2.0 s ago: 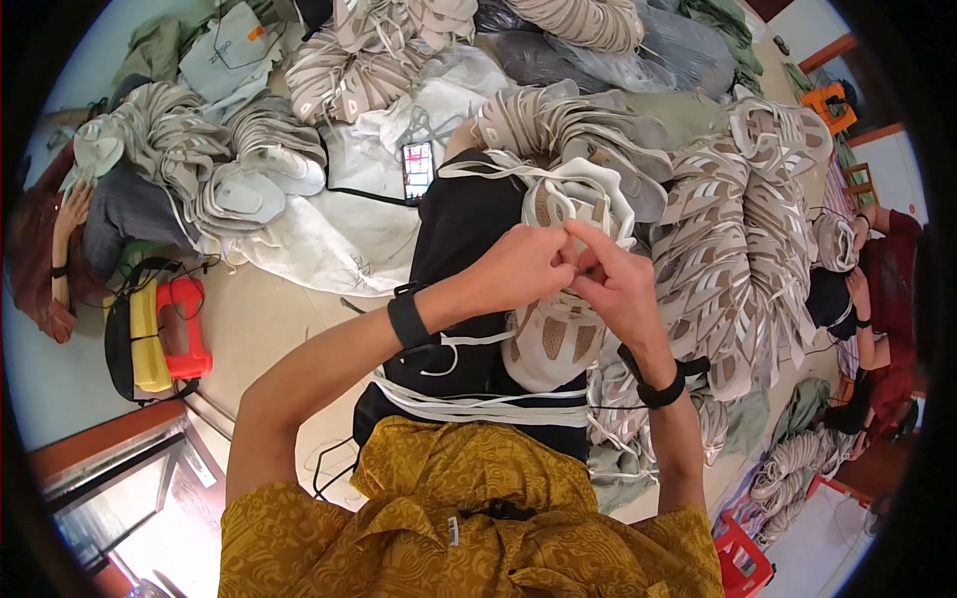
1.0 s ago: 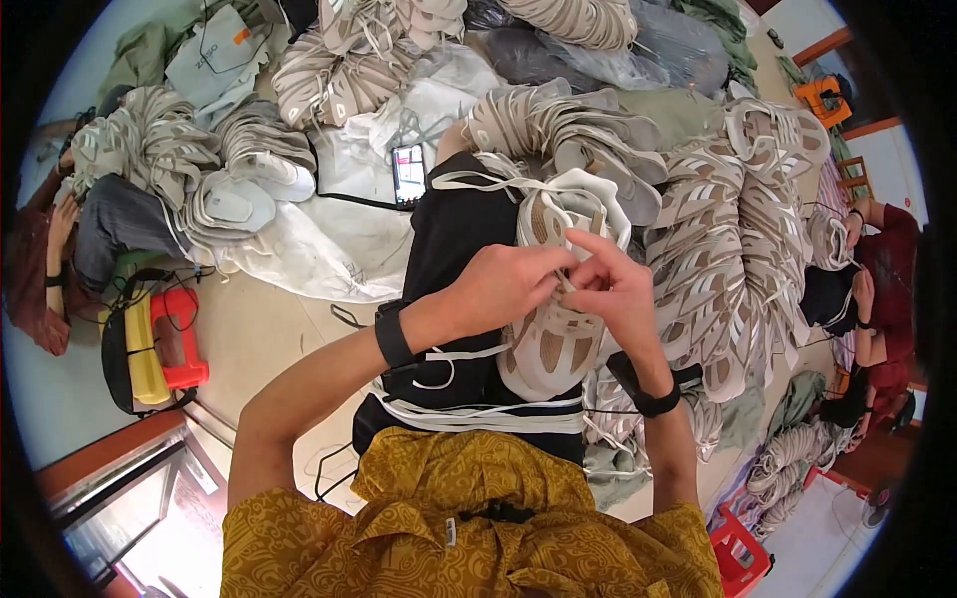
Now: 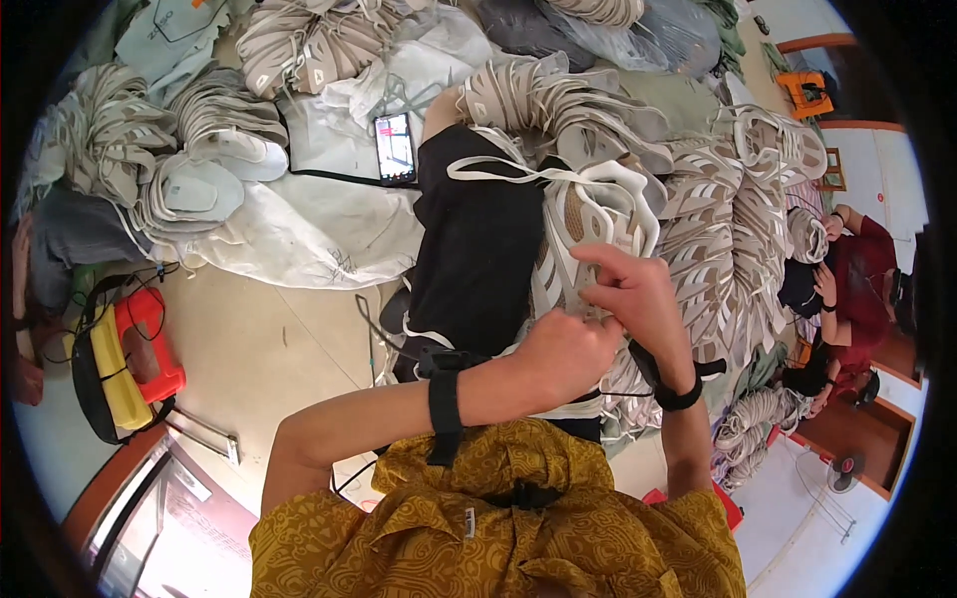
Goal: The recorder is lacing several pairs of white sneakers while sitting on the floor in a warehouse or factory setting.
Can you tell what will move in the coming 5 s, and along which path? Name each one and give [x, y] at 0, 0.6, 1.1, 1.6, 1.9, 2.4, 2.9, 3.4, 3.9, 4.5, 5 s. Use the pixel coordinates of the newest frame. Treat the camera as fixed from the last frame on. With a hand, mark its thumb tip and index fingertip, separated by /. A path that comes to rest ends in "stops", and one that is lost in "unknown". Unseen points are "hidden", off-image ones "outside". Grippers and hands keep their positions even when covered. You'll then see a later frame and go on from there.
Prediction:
beige and white sneaker upper: [589, 277] [590, 251] [639, 256] [607, 260] [600, 252] [596, 238] [602, 236] [616, 222] [619, 251] [634, 260] [619, 256]
flat white shoelace: [607, 309] [594, 281] [616, 290] [604, 297] [613, 271] [609, 265] [611, 267] [617, 267] [619, 285] [620, 294] [614, 287]
left hand: [602, 352]/[596, 332] [581, 324]/[586, 308] [598, 334]/[607, 320] [588, 344]/[599, 322] [492, 563]/[525, 541] [444, 542]/[472, 534] [475, 485]/[494, 484] [520, 423]/[530, 434] [554, 413]/[555, 426] [631, 307]/[618, 335] [620, 273]/[609, 300]
right hand: [591, 289]/[580, 249] [586, 274]/[574, 243] [619, 284]/[615, 265] [607, 288]/[601, 261] [601, 273]/[595, 240] [602, 264]/[594, 236] [607, 274]/[600, 247] [613, 282]/[606, 264] [617, 317]/[610, 298] [619, 326]/[622, 303] [613, 335]/[614, 318]

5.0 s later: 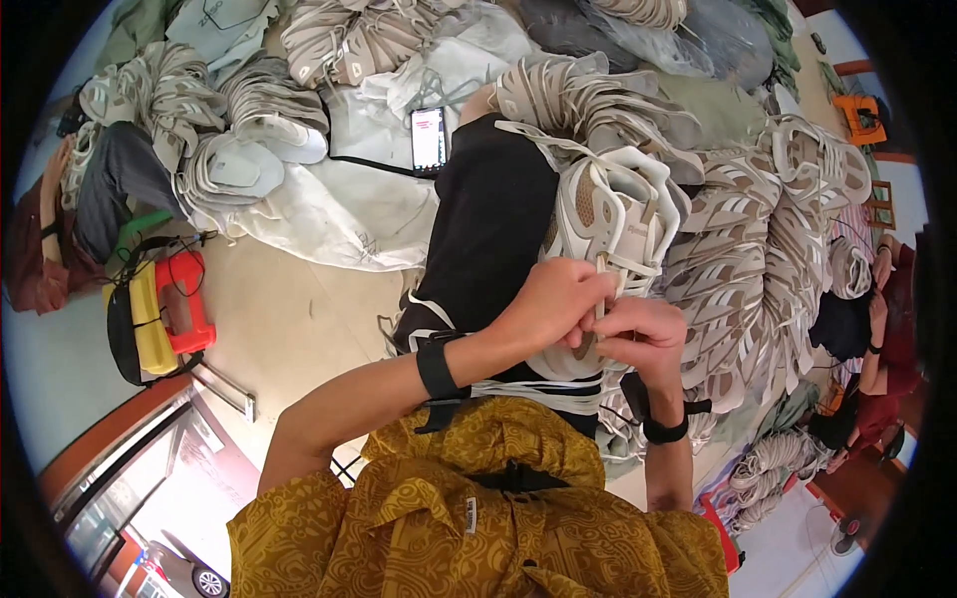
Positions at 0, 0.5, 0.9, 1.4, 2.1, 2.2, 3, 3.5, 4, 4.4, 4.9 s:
flat white shoelace: [604, 295] [608, 300] [610, 301] [585, 310] [592, 326] [591, 326] [593, 320] [574, 330] [553, 324] [561, 322] [625, 286]
left hand: [613, 281]/[600, 308] [616, 361]/[606, 372] [602, 405]/[586, 396] [591, 280]/[601, 305] [577, 453]/[568, 452] [577, 452]/[567, 451] [576, 318]/[586, 334] [530, 419]/[547, 428] [415, 221]/[433, 212] [430, 271]/[438, 265] [631, 274]/[657, 243]
right hand: [596, 346]/[597, 327] [610, 310]/[608, 281] [591, 295]/[589, 279] [556, 417]/[534, 410] [574, 332]/[579, 285] [570, 328]/[574, 284] [526, 419]/[511, 414] [593, 332]/[597, 298] [641, 272]/[633, 250] [643, 265]/[626, 240] [636, 291]/[637, 273]

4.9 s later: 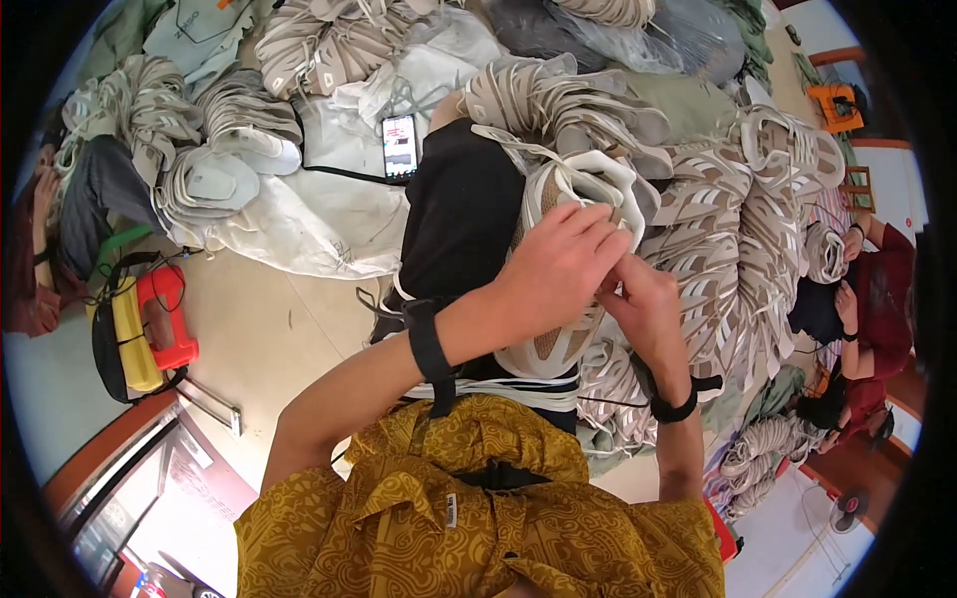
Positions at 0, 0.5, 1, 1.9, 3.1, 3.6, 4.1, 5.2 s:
flat white shoelace: [595, 281] [595, 276] [592, 295] [612, 297] [594, 315] [589, 327] [593, 330] [538, 286]
left hand: [601, 269]/[624, 237] [590, 258]/[611, 239] [589, 271]/[608, 250] [605, 381]/[597, 370] [589, 406]/[567, 404] [588, 527]/[569, 506] [584, 574]/[578, 553] [383, 305]/[373, 296]
right hand: [608, 286]/[608, 268] [613, 275]/[608, 260] [602, 320]/[601, 291] [620, 361]/[623, 342] [615, 361]/[606, 340] [596, 362]/[596, 350] [602, 405]/[595, 392] [602, 282]/[595, 250]

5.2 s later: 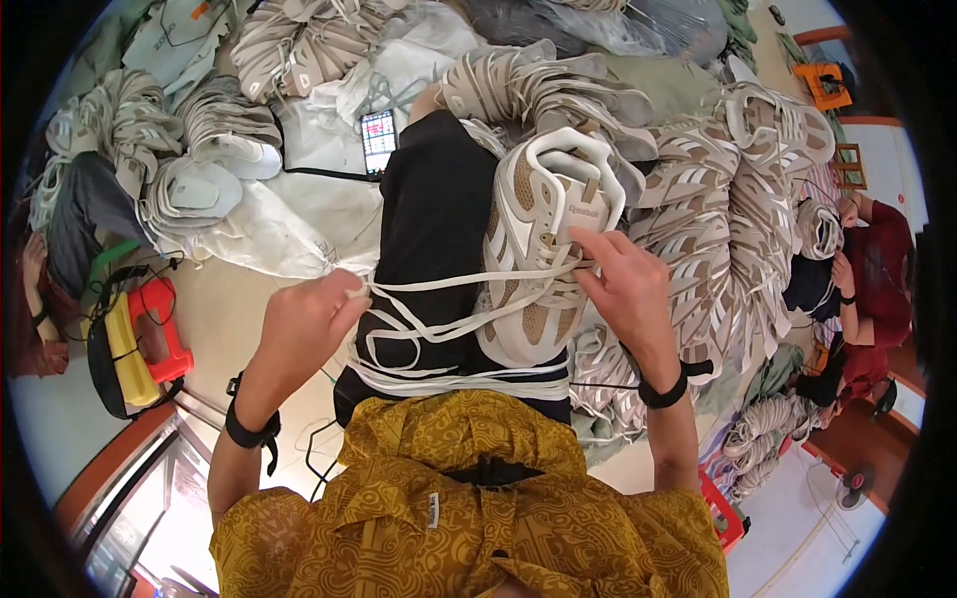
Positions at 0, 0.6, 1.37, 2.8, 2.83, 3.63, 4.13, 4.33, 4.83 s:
flat white shoelace: [520, 275] [581, 266] [562, 259] [607, 245] [607, 242] [565, 263] [563, 268] [563, 267] [547, 272]
left hand: [364, 304]/[354, 294] [587, 240]/[612, 214] [545, 248]/[553, 235] [541, 263]/[541, 252] [539, 263]/[540, 252] [537, 266]/[537, 255] [534, 274]/[533, 262] [534, 274]/[534, 260] [514, 267]/[529, 252]
right hand: [587, 267]/[578, 235] [598, 260]/[584, 243] [575, 259]/[569, 248] [725, 249]/[751, 211] [718, 248]/[744, 210] [580, 276]/[568, 238] [573, 285]/[561, 236] stops

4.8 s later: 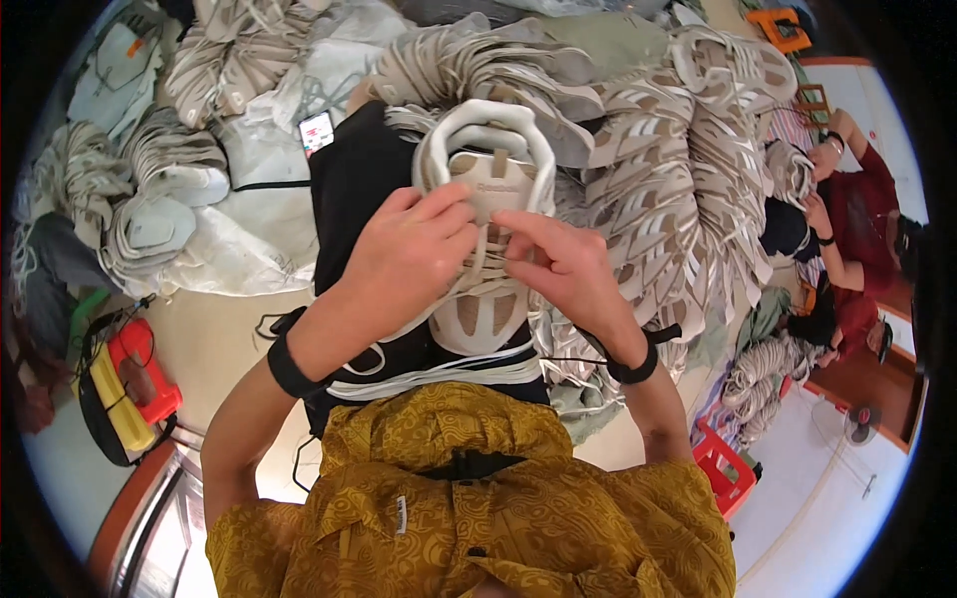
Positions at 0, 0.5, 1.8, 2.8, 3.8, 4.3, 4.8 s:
flat white shoelace: [489, 251] [502, 244] [527, 229] [513, 237] [481, 231] [527, 234] [536, 235]
left hand: [452, 252]/[465, 234] [476, 262]/[492, 244] [505, 218]/[511, 201] [480, 229]/[474, 226] [252, 60]/[287, 37] [506, 244]/[505, 237] [488, 241]/[487, 235]
right hand: [516, 267]/[500, 217] [535, 235]/[523, 202] [535, 207]/[519, 168] [528, 253]/[519, 210] [519, 366]/[484, 356] [537, 236]/[512, 187] [551, 267]/[538, 213]

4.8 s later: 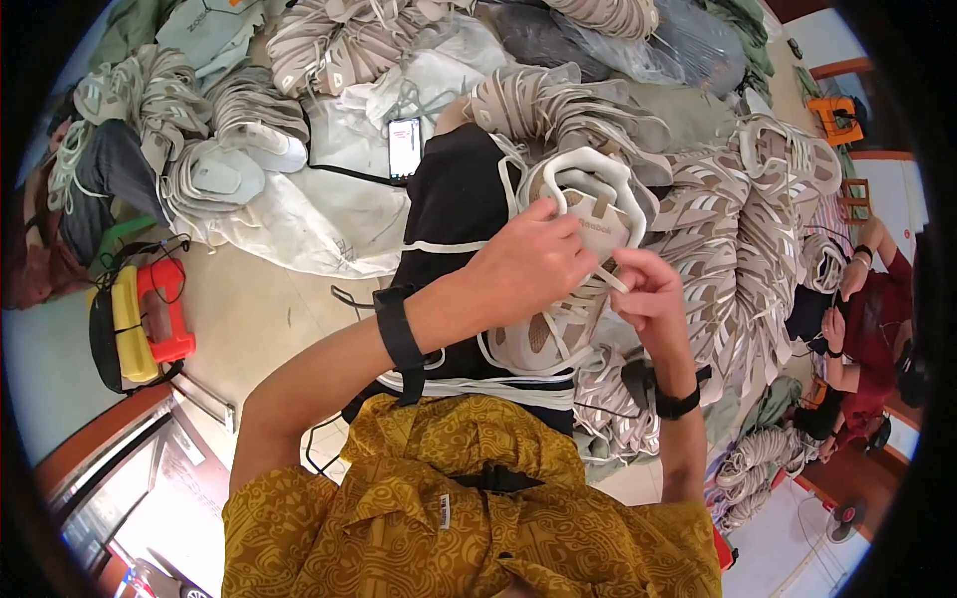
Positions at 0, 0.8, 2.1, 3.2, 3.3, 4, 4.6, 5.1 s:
flat white shoelace: [598, 278] [638, 299] [605, 302] [592, 269] [593, 269] [578, 283] stops
left hand: [566, 271]/[568, 266] [578, 269]/[577, 265] [573, 271]/[578, 265] [561, 276]/[561, 266] [557, 276]/[558, 266] [546, 271]/[543, 267] [539, 268]/[536, 263] [555, 277]/[548, 264]
right hand: [611, 306]/[609, 258] [819, 466]/[834, 428] [772, 361]/[784, 338] [611, 265]/[613, 243] [611, 266]/[612, 244] [605, 268]/[607, 248] stops

